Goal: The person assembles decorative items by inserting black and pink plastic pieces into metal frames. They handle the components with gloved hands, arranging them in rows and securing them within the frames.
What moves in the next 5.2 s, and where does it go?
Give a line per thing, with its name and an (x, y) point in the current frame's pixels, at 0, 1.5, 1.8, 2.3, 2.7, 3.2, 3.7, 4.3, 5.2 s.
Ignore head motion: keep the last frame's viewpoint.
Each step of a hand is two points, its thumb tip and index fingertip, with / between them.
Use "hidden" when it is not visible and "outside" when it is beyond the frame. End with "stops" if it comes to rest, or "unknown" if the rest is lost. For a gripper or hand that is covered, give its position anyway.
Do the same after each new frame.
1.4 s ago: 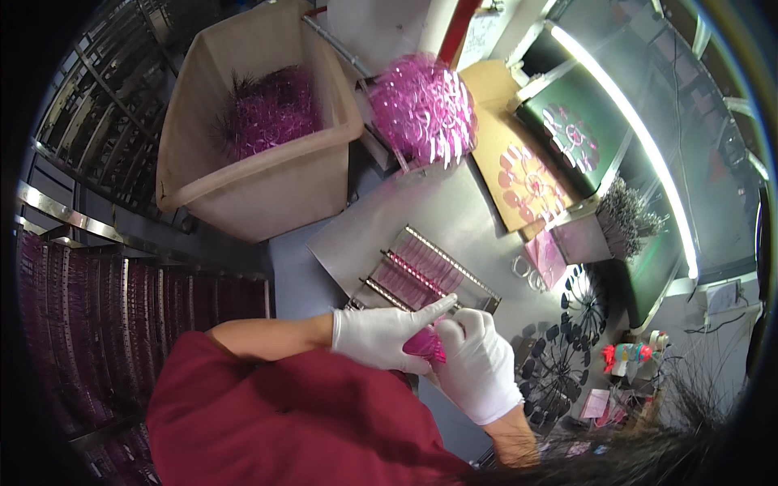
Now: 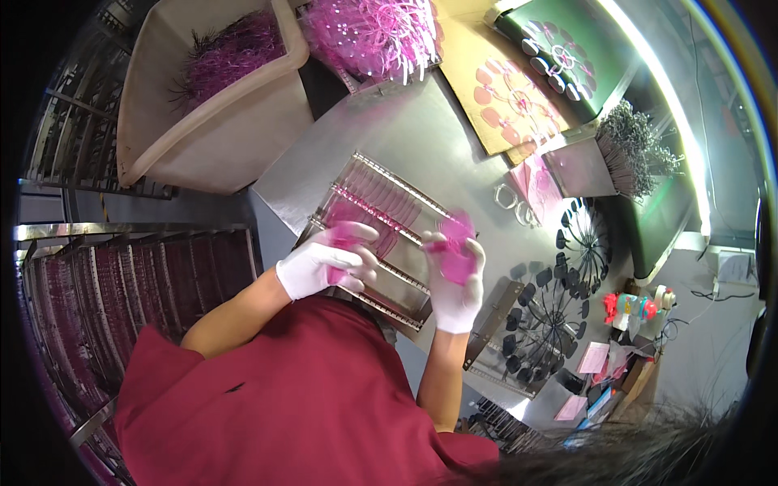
metal rack with pink lenses: (374, 241) (374, 241) (374, 241) (374, 241) (374, 241) (374, 241) (392, 237) (399, 231) (430, 259)
stack of pink lenses: (456, 248) (398, 270) (465, 273) (442, 255) hidden hidden hidden hidden hidden
left hand: (351, 262)/(371, 236) (407, 315)/(410, 225) (447, 321)/(439, 238) (390, 267)/(424, 233) (409, 280)/(448, 257) (385, 227)/(420, 200) (609, 117)/(602, 111) outside (259, 142)/(261, 144)
right hand: (443, 275)/(457, 239) (381, 317)/(406, 269) (425, 321)/(453, 288) (421, 280)/(434, 255) (438, 291)/(461, 254) (414, 276)/(423, 241) (429, 314)/(441, 310) (400, 293)/(405, 294) (452, 324)/(466, 334)

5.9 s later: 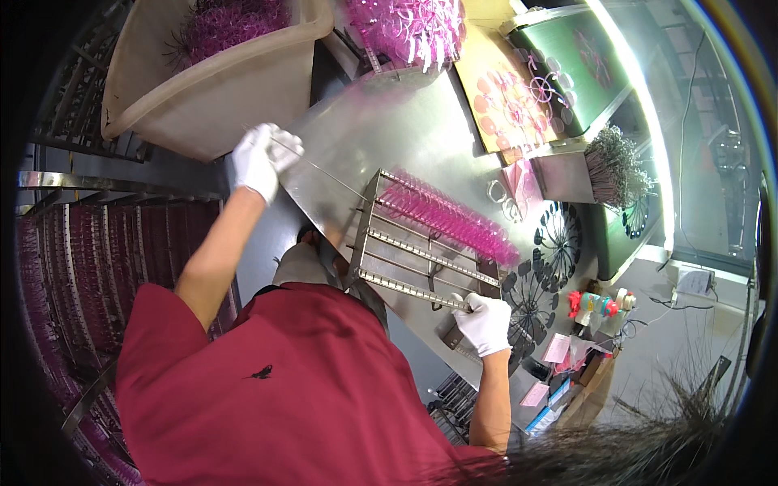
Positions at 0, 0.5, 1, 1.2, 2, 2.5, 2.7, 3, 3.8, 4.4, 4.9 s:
metal rack with pink lenses: (430, 245) (433, 246) (431, 242) (432, 244) (399, 220) (405, 228) stops
thin metal rod: (328, 174) (325, 184) (348, 189) (363, 197) hidden hidden hidden hidden hidden hidden hidden
black plastic lens wheel: (528, 309) (528, 309) (528, 309) (528, 309) (528, 309) (516, 308) (552, 270) (550, 243) (569, 289) (594, 230) (538, 348)
black plastic lens wheel: (557, 243) (557, 243) (557, 243) (557, 243) (557, 243) (557, 243) (557, 243) (557, 243) (575, 295) (596, 233) (550, 354)
black plastic lens wheel: (636, 216) (636, 216) (636, 216) (636, 216) (636, 216) (636, 216) (636, 216) (636, 216) (636, 216) (600, 228) (570, 363)
left hand: (274, 128)/(283, 131) (273, 145)/(275, 153) (321, 167)/(325, 170) (340, 177)/(339, 183) (335, 173)/(329, 162) (410, 264)/(417, 252) (473, 361)/(474, 355) (455, 362)/(452, 359) (492, 345)/(490, 341) (485, 351)/(484, 346) (526, 344)/(533, 343)
right hand: (453, 303)/(470, 314) (456, 312)/(472, 317) (453, 311)/(469, 315) (452, 312)/(468, 316) (424, 311)/(432, 297) (515, 331)/(517, 331) (544, 309)/(547, 304) (551, 258)/(554, 259) (566, 314)/(568, 311) (588, 249)/(592, 248) (527, 374)/(549, 357)

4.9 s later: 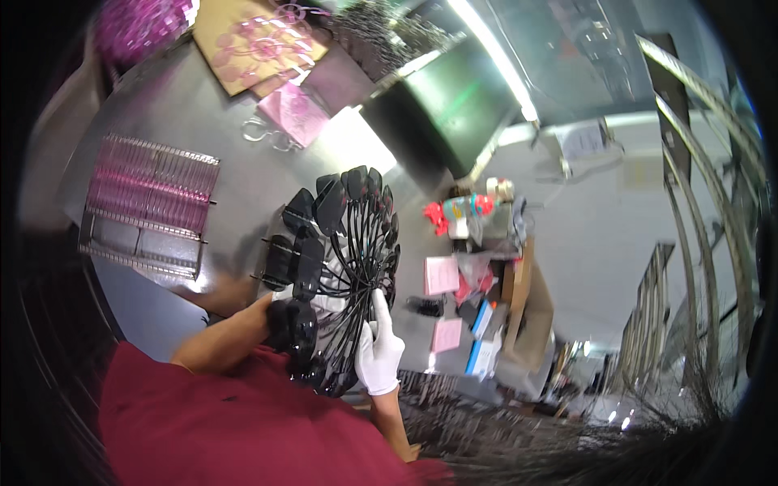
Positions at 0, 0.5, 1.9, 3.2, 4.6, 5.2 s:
black plastic lens wheel: (346, 279) (301, 278) (330, 409) (334, 407) (403, 306) (334, 314)
black plastic lens wheel: (346, 279) (306, 298) hidden hidden hidden hidden
black plastic lens wheel: (346, 279) (309, 309) hidden hidden hidden hidden
left hand: (334, 280)/(348, 277) (295, 303)/(338, 250) (323, 419)/(347, 383) (298, 393)/(312, 337) (368, 339)/(383, 316) (319, 322)/(346, 304)
right hand: (368, 320)/(384, 286) (329, 336)/(337, 302) (383, 314)/(370, 292) (413, 339)/(409, 322) (349, 348)/(316, 343) (279, 376)/(270, 352)

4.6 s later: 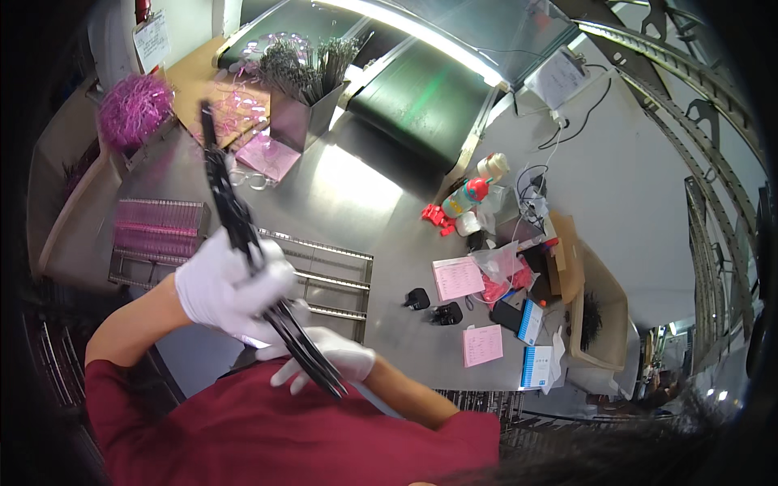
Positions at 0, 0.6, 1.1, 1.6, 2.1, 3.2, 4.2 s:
black plastic lens wheel: (249, 249) (227, 270) (178, 255) (204, 276) (192, 267) (136, 286) hidden
stack of black lenses: hidden hidden (255, 339) (262, 342) (269, 344) (267, 347) (235, 323)
left hand: (279, 315)/(279, 283) (243, 301)/(254, 277) (209, 276)/(197, 236) (234, 298)/(206, 254) (217, 283)/(209, 239) (148, 289)/(147, 249) (249, 347)/(260, 321)
right hand: (297, 341)/(276, 340) (242, 371)/(239, 350) (237, 347)/(230, 328) (248, 337)/(237, 331) (258, 351)/(250, 333) (262, 351)/(258, 328) (227, 359)/(223, 289)

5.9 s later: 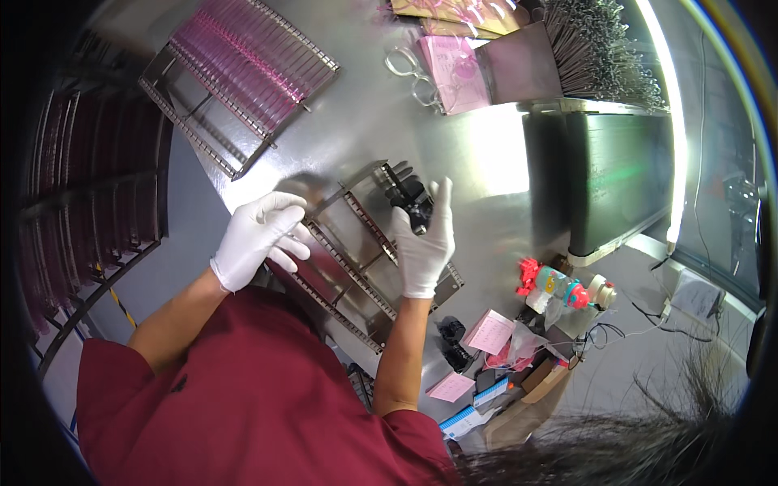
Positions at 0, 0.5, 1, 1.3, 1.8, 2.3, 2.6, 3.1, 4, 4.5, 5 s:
slotted metal rack: (367, 255) (367, 255) (367, 255) (367, 255) (367, 255) (367, 255) (367, 255) (367, 255) (380, 267) (382, 269) (375, 278)
stack of black lenses: (413, 202) (438, 247) (461, 283) (452, 242) (453, 271) (463, 285) hidden hidden hidden hidden hidden
left hand: (295, 209)/(304, 208) (368, 265)/(366, 245) (443, 303)/(458, 274) (399, 220)/(432, 210) (425, 266)/(457, 260) (435, 271)/(461, 275) (446, 287)/(461, 282) (417, 200)/(418, 189) outside outside outside
right hand: (398, 207)/(443, 177) (431, 258)/(456, 238) (447, 292)/(472, 271) (438, 248)/(447, 236) (439, 283)/(473, 262) (453, 303)/(488, 277) (453, 261)/(499, 237) (392, 205)/(429, 172) (334, 312)/(356, 332) (337, 328)/(357, 347) (336, 344)/(353, 360)

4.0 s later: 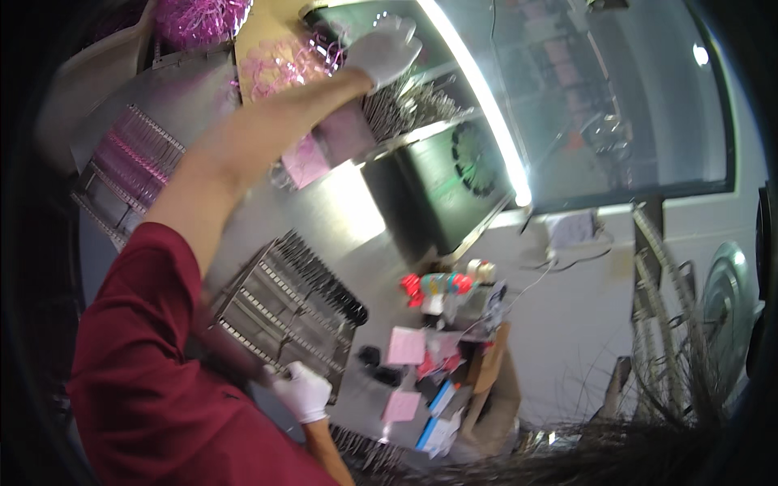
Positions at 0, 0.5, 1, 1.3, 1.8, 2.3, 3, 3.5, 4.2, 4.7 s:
slotted metal rack: (287, 318) (289, 321) (288, 332) (290, 330) (296, 332) (298, 332) (292, 324) (273, 320) (245, 274) (245, 274)
thin metal rod: hidden (255, 191) (253, 195) (254, 231) (236, 206) (242, 217) (262, 249) hidden hidden hidden
pink plastic lens wheel: (280, 70) (280, 70) (280, 70) (280, 70) (280, 70) (280, 70) (280, 70) (280, 70) (273, 79) (274, 93)
left hand: (416, 41)/(408, 31) (247, 87)/(248, 89) (243, 91)/(242, 95) (221, 165)/(218, 164) (200, 118)/(201, 122) (199, 148)/(203, 151) (261, 243)/(254, 245) (242, 260)/(241, 254) (113, 145)/(124, 148) (86, 146)/(96, 143)
right hand: (267, 366)/(290, 377) (274, 379)/(297, 389) (280, 396)/(299, 404) (287, 394)/(305, 403) (295, 394)/(315, 407) (305, 398)/(325, 408) (289, 386)/(309, 397) (331, 321)/(336, 314) (297, 114)/(304, 112) (322, 80)/(324, 81)

